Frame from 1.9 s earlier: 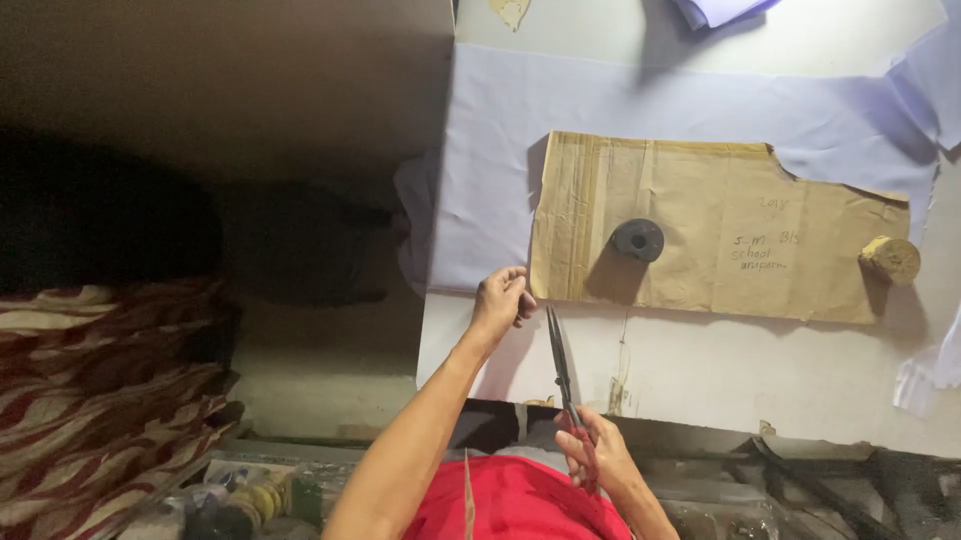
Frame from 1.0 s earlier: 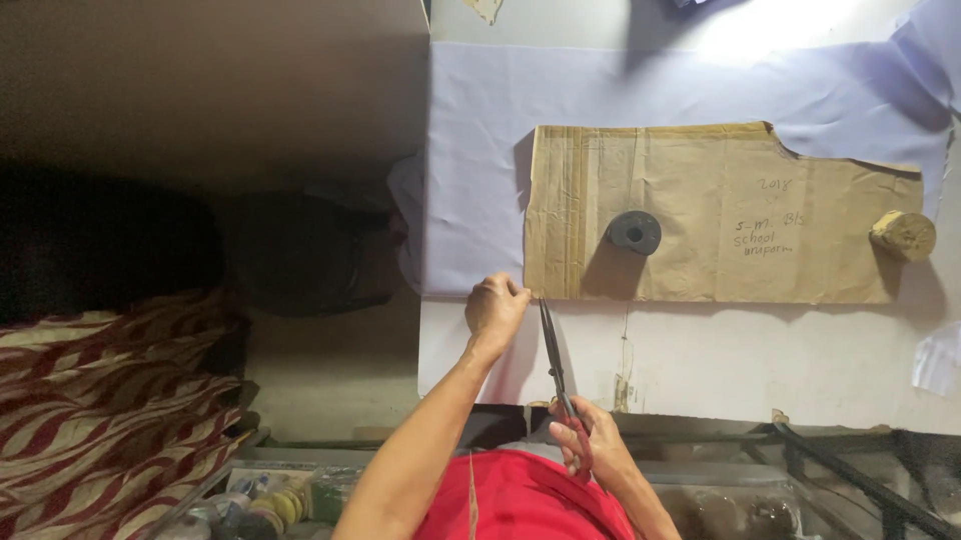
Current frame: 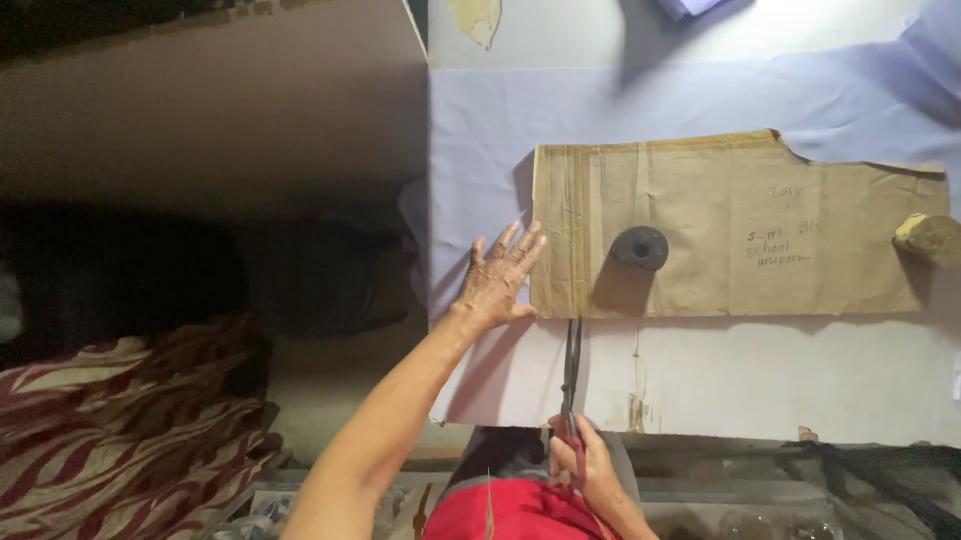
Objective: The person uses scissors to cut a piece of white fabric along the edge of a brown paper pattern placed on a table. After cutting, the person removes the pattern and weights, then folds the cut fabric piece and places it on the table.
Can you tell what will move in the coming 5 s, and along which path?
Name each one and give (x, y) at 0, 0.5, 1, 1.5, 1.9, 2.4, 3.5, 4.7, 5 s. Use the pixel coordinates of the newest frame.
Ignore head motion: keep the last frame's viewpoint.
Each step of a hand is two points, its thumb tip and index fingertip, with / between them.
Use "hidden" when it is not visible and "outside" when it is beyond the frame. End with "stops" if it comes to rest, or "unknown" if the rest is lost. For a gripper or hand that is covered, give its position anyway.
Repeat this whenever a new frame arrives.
black shears with red handles: (569, 395) (544, 387) (539, 389) (536, 384) (536, 381) (536, 380) (534, 361) (533, 345) (533, 343)
left hand: (534, 316)/(544, 240) (535, 300)/(543, 243) (532, 300)/(543, 243) (529, 293)/(543, 242) (530, 292)/(542, 243) (529, 289)/(543, 242) (497, 267)/(541, 239) (518, 217)/(532, 190) (515, 216)/(531, 188)
right hand: (549, 437)/(549, 427) (529, 431)/(534, 420) (521, 431)/(529, 417) (515, 423)/(525, 412) (513, 419)/(526, 411) (514, 414)/(528, 415) (511, 393)/(524, 391) (509, 379)/(524, 379) (509, 377)/(524, 380)

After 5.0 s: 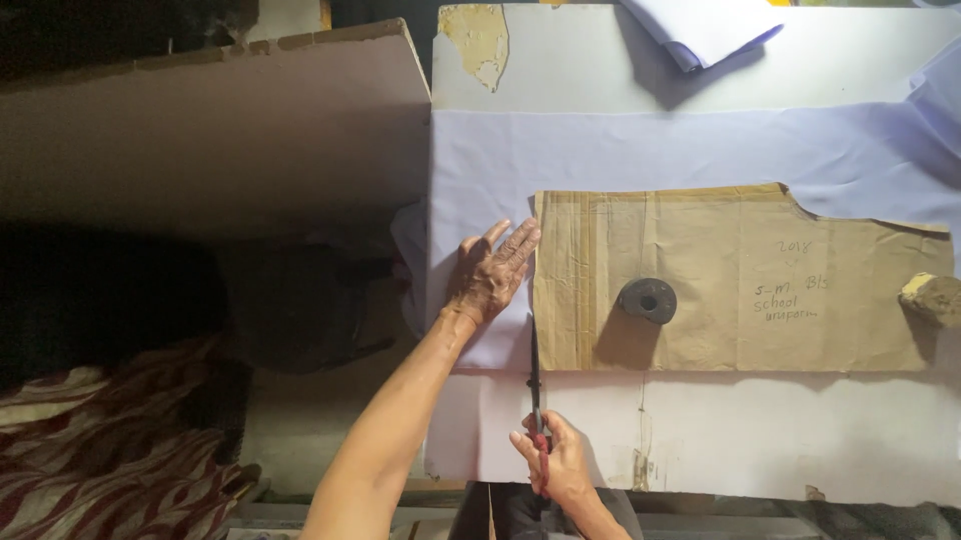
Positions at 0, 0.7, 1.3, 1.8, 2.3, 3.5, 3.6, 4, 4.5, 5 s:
black shears with red handles: (536, 395) (534, 381) (533, 368) (532, 356) (532, 341) (534, 332) (533, 327) (532, 320) (530, 306) (532, 295)
left hand: (520, 260)/(538, 233) (517, 258)/(537, 232) (517, 260)/(536, 233) (517, 260)/(536, 234) (519, 256)/(537, 230) (512, 225)/(542, 207) (512, 225)/(543, 206) (518, 225)/(536, 192) stops
right hand: (510, 433)/(526, 435) (508, 417)/(523, 420) (505, 402)/(520, 408) (504, 388)/(518, 392) (503, 375)/(520, 375) (505, 369)/(520, 370) (506, 363)/(522, 362) (506, 356)/(522, 358) (504, 342)/(522, 346) (506, 330)/(526, 336)

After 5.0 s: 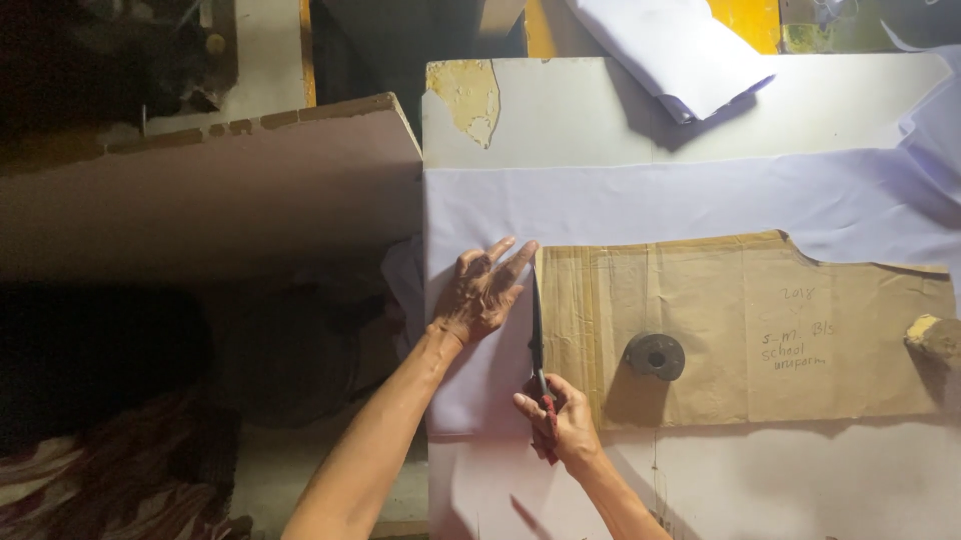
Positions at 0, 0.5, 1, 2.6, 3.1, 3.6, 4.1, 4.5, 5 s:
black shears with red handles: (538, 357) (539, 346) (537, 332) (694, 524) outside outside outside outside (927, 315)
left hand: (516, 279)/(533, 252) (511, 286)/(526, 246) (512, 279)/(524, 244) (522, 313)/(527, 273) (517, 439)/(506, 401) (632, 481)/(642, 447) (839, 421)/(855, 383) (856, 404)/(896, 368) (864, 410)/(916, 375)
right hand: (513, 397)/(534, 401) (514, 381)/(534, 388) (513, 367)/(528, 370) outside outside outside outside outside (926, 371)/outside

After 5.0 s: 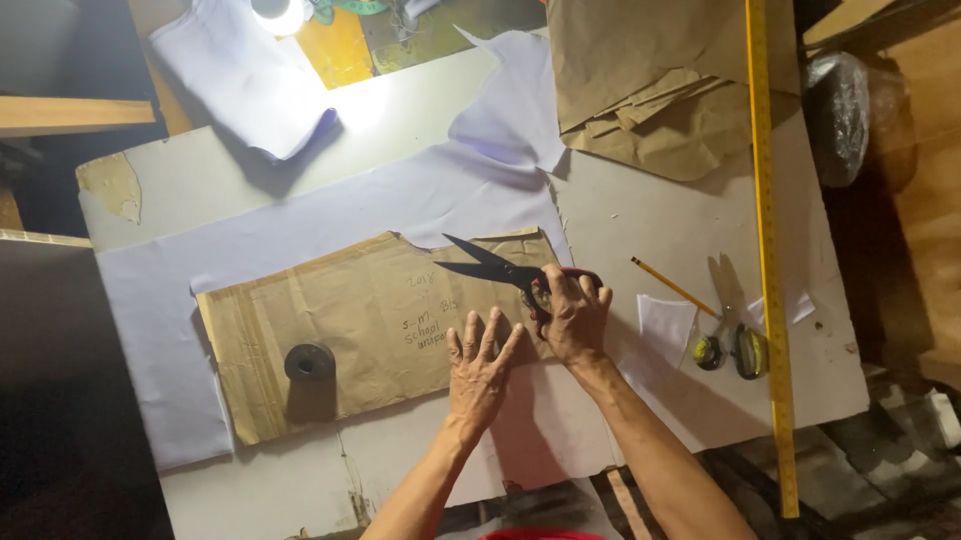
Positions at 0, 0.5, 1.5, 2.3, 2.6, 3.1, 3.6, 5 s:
black shears with red handles: (514, 274) (495, 267) (607, 433) (595, 413) (592, 412) (589, 412) (588, 406) (579, 392)
left hand: (505, 366)/(521, 328) (504, 366)/(523, 326) (540, 345)/(555, 345) (541, 353)/(548, 346) (540, 353)/(548, 345) (539, 352)/(547, 344) (550, 356)/(550, 342) (549, 324)/(526, 282)
right hand: (537, 322)/(546, 269) (517, 309)/(528, 261) (602, 486)/(611, 478) (585, 461)/(599, 434) (581, 455)/(591, 444) (576, 456)/(590, 449) (574, 452)/(587, 442) (567, 438)/(579, 426)

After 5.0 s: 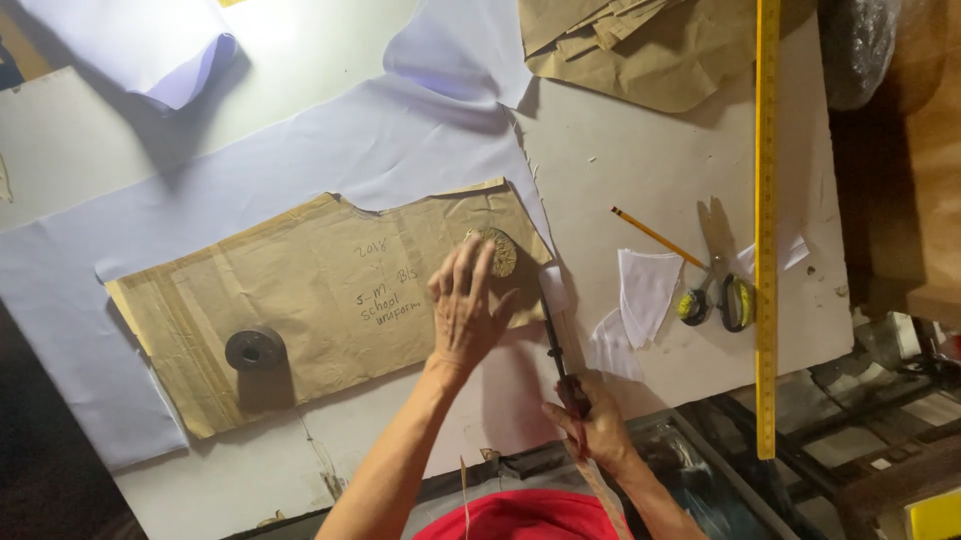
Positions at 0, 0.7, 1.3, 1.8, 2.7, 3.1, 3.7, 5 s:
black shears with red handles: (557, 359) (556, 358) (552, 353) (546, 342) (537, 337) (533, 337) (529, 334) (502, 341)
tan round pattern weight: (494, 253) (514, 242) (519, 249) (522, 247) stops
left hand: (521, 292)/(492, 247) (507, 268)/(544, 248) (518, 273)/(537, 260) (517, 266)/(545, 254) (526, 262)/(545, 253) stops
right hand: (545, 408)/(558, 394) (546, 410)/(553, 394) (538, 402)/(548, 389) (537, 392)/(541, 381) (512, 387)/(527, 379) (509, 381)/(521, 375) (499, 376)/(511, 369) (469, 352)/(483, 373)

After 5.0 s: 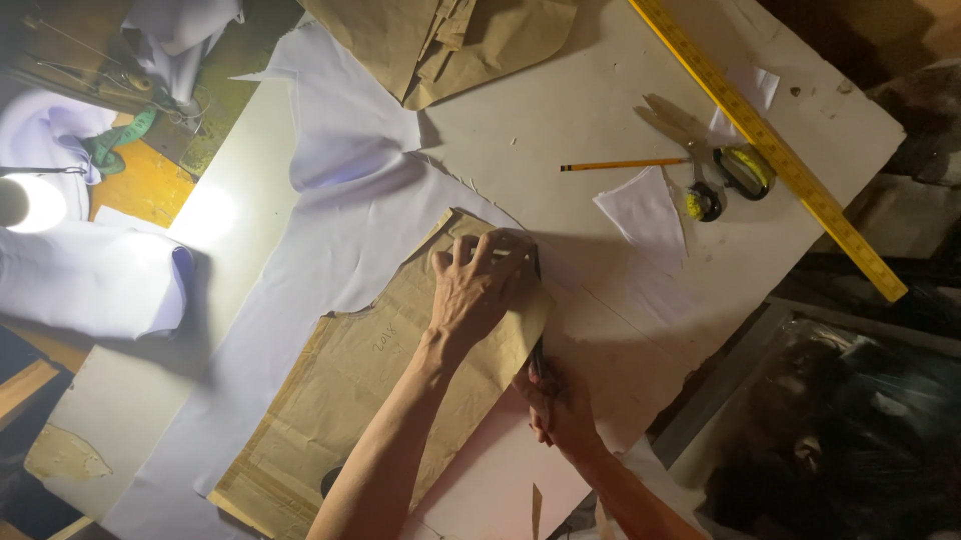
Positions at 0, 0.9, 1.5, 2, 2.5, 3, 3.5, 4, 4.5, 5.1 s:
black shears with red handles: (538, 348) (525, 357) (522, 358) (516, 347) (517, 338) (537, 352) (622, 327) (634, 309) (631, 286) (607, 290)
tan round pattern weight: (509, 252) (509, 255) (509, 257) (510, 257) (511, 255) (511, 260) (493, 252) (462, 239) (464, 244) hidden
left hand: (516, 265)/(530, 247) (515, 270)/(528, 257) (520, 271)/(532, 255) (522, 274)/(533, 252) (523, 277)/(533, 251) (526, 275)/(536, 257) (519, 288)/(512, 258) (500, 249)/(451, 216) (511, 258)/(449, 217) (468, 250)/(445, 225)
right hand: (513, 377)/(539, 388) (489, 374)/(514, 399) (488, 376)/(513, 399) (477, 367)/(505, 397) (476, 360)/(494, 380) (503, 370)/(527, 388) (625, 392)/(637, 378) (651, 363)/(654, 354) (662, 338)/(651, 323) (653, 336)/(642, 327)

